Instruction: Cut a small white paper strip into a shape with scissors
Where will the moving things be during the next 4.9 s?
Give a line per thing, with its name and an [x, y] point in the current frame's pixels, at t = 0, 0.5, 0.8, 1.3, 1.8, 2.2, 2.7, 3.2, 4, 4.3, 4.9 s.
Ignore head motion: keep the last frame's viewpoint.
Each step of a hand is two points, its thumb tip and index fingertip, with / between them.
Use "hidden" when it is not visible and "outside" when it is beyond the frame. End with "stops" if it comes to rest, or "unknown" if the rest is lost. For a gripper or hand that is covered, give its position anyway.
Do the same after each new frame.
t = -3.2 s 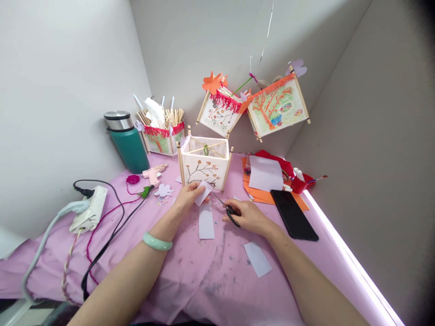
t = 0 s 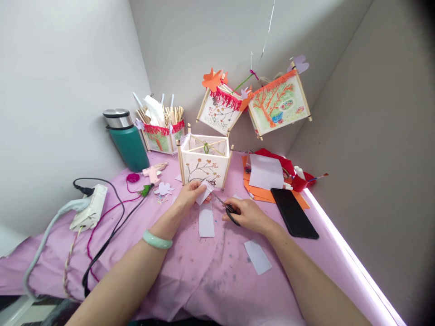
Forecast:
small white paper strip: [205, 191] [205, 191] [206, 192] [206, 192] [206, 193] [207, 193] [207, 194] [207, 195] [210, 196] stops
left hand: [210, 184]/[206, 190] [210, 185]/[207, 190] [211, 186]/[207, 191] [211, 187]/[207, 192] [212, 187]/[208, 192] [212, 188]/[209, 193] [213, 188]/[209, 193] [213, 188]/[210, 193] [217, 193]/[213, 195] stops
right hand: [224, 217]/[225, 212] [223, 216]/[224, 211] [223, 216]/[224, 211] [223, 216]/[225, 211] [223, 215]/[225, 210] [223, 215]/[225, 211] [223, 215]/[225, 211] [223, 215]/[225, 210] [231, 212]/[232, 206] stops

